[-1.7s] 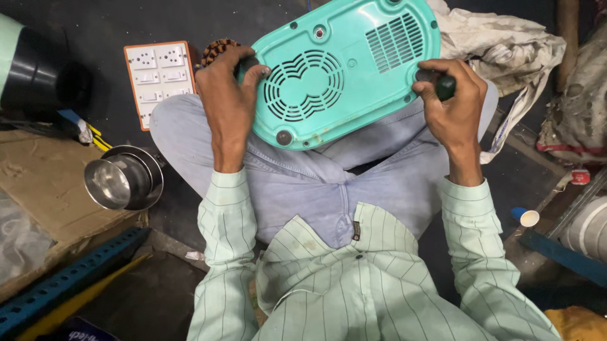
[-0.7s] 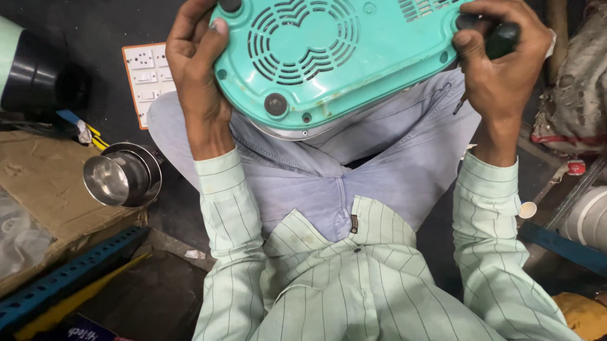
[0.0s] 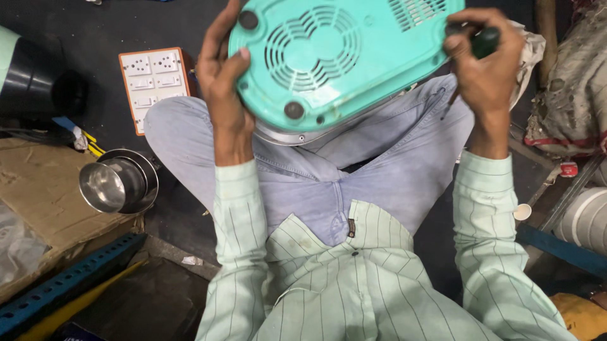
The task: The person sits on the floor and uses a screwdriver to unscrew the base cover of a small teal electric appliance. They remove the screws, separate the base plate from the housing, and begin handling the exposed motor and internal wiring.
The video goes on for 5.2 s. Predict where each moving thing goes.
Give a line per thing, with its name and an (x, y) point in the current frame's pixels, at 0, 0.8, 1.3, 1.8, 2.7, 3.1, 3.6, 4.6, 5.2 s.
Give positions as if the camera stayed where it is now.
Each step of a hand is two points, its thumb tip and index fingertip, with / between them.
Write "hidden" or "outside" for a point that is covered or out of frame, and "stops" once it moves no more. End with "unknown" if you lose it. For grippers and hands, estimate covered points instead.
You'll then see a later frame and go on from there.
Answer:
teal vented base cover: (349, 40) (328, 78) (329, 80) (328, 78) (322, 73) (312, 77) (294, 63) (313, 69) (323, 62)
green-handled screwdriver: (478, 53) (434, 61) (419, 74) (334, 143) (323, 136) (378, 147) (359, 144) hidden hidden
left hand: (247, 57)/(233, 13) (238, 132)/(244, 110) (253, 151)/(262, 137) (253, 150)/(257, 139) (237, 140)/(248, 136) (228, 131)/(236, 112) (202, 133)/(212, 111) (194, 129)/(208, 103) (200, 113)/(214, 89)
right hand: (444, 33)/(456, 20) (403, 57)/(408, 48) (386, 71)/(390, 52) (282, 164)/(268, 144) (259, 154)/(251, 133) (339, 149)/(348, 137) (418, 103)/(399, 86) (408, 54)/(383, 33) (419, 62)/(397, 43)

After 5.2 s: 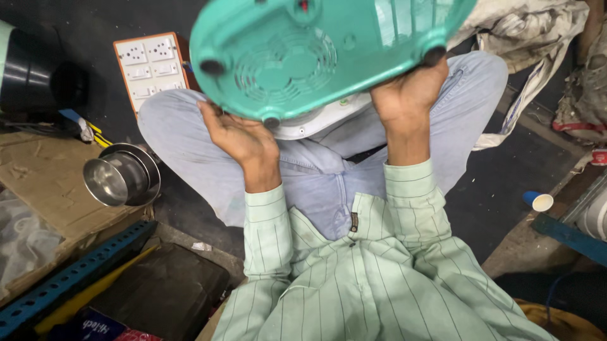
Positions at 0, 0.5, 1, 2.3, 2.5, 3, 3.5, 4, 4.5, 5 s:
teal vented base cover: (327, 43) (329, 21) (336, 32) (344, 40) (343, 39) (334, 46) (307, 39) (294, 39) (292, 39) (285, 38)
left hand: (199, 102)/(213, 75) (202, 65)/(213, 46) (228, 99)/(238, 86) (262, 119)/(266, 102) (267, 119)/(265, 101) (254, 109)/(254, 106) (222, 119)/(203, 101) (219, 123)/(200, 101) (216, 125)/(202, 99) (212, 121)/(200, 101)
right hand: (436, 38)/(410, 16) (472, 1)/outside (445, 32)/(425, 20) (273, 104)/(264, 91) (276, 107)/(261, 93) (424, 34)/(431, 20) (441, 30)/(405, 17) (427, 11)/(381, 6) (435, 12)/outside (426, 14)/(382, 2)

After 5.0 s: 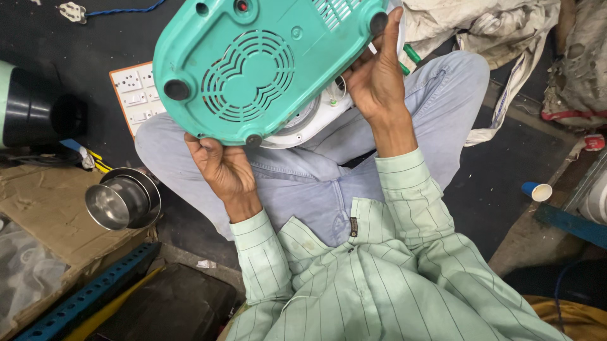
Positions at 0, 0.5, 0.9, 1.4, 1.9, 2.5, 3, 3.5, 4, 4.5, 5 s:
teal vented base cover: (270, 55) (275, 50) (272, 48) (280, 53) (294, 42) (294, 30) (293, 23) (296, 26) (305, 34) (329, 26) (326, 28)
left hand: (206, 139)/(194, 121) (207, 133)/(196, 119) (204, 135)/(195, 120) (214, 135)/(200, 117) (226, 129)/(217, 112) (231, 116)/(230, 100) (236, 103)/(236, 95) (232, 111)/(225, 90) (239, 119)/(245, 96) (243, 112)/(262, 91) (247, 110)/(259, 99)
right hand: (402, 20)/(360, 13) (406, 19)/(357, 17) (400, 21)/(363, 12) (408, 25)/(367, 18) (417, 29)/(369, 21) (335, 95)/(307, 92) (339, 92)/(306, 89) (340, 94)/(311, 92) (338, 89)/(334, 81) (353, 81)/(351, 70) (352, 85)/(350, 72)

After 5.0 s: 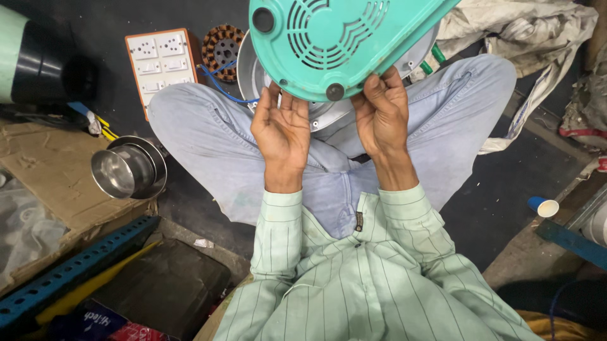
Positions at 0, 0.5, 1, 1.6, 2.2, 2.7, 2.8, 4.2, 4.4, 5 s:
teal vented base cover: (355, 15) (352, 16) (349, 20) (327, 9) (328, 72) (323, 82) (319, 81) (313, 80) (306, 78) (300, 80)
left hand: (262, 92)/(276, 82) (260, 87)/(275, 82) (263, 82)/(292, 66) (266, 80)/(264, 54) (229, 122)/(224, 79) (234, 118)/(229, 73) (236, 116)/(229, 73) (228, 107)/(227, 75) (221, 105)/(219, 71) (214, 103)/(209, 68)
right hand: (374, 77)/(373, 64) (374, 78)/(373, 63) (380, 70)/(378, 57) (394, 75)/(384, 82) outside outside outside/(319, 6) (458, 12)/(440, 32) (450, 55)/(426, 67) (420, 76)/(398, 86)

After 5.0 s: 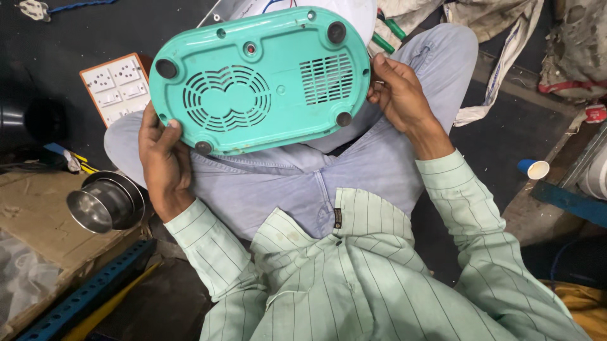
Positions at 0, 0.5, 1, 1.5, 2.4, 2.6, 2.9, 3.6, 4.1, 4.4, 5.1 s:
teal vented base cover: (261, 83) (264, 82) (265, 80) (266, 81) (294, 54) (214, 51) (236, 53) (298, 170) stops
white appliance housing with motor and wiring: (283, 57) (283, 57) (283, 57) (283, 57) (283, 57) (283, 57) (283, 57) (283, 57) (298, 41) (294, 35) (291, 50)
left hand: (179, 123)/(168, 89) (185, 122)/(170, 89) (187, 121)/(171, 90) (190, 122)/(171, 91) (174, 135)/(176, 103) (155, 93)/(169, 74) (150, 124)/(168, 95) (225, 179)/(234, 154) (227, 155)/(209, 125) (276, 50)/(276, 40) (264, 76)/(259, 72)
right hand: (383, 56)/(363, 70) (391, 45)/(362, 53) (401, 49)/(364, 62) (376, 62)/(376, 61) (436, 50)/(428, 50) (422, 54)/(417, 55) outside/(438, 1) outside (299, 60)/(310, 60) (297, 87)/(308, 87) (282, 108)/(288, 109)

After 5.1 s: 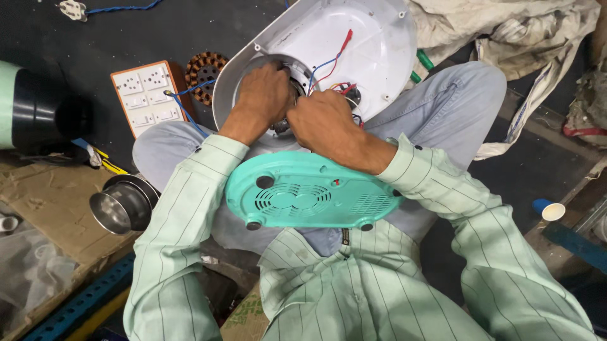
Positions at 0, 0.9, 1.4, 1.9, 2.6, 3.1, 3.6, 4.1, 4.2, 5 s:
white appliance housing with motor and wiring: (318, 70) (321, 75) (319, 67) (322, 62) (325, 80) (329, 78) (318, 75) (323, 70) (323, 70) (317, 66)
left hand: (286, 88)/(282, 83) (293, 82)/(286, 66) (295, 80)/(290, 61) (304, 68)/(291, 54) (313, 74)/(305, 61) (307, 57)/(308, 56) (300, 73)/(293, 63) (301, 61)/(304, 56) (297, 67)/(300, 59) (305, 58)/(302, 49)
right hand: (302, 124)/(308, 126) (299, 120)/(312, 120) (310, 124)/(315, 123) (314, 120)/(315, 120) (299, 141)/(303, 137) (303, 139)/(311, 139) (298, 143)/(303, 141) (305, 133)/(314, 133) (305, 133)/(313, 132) (312, 92)/(302, 91)

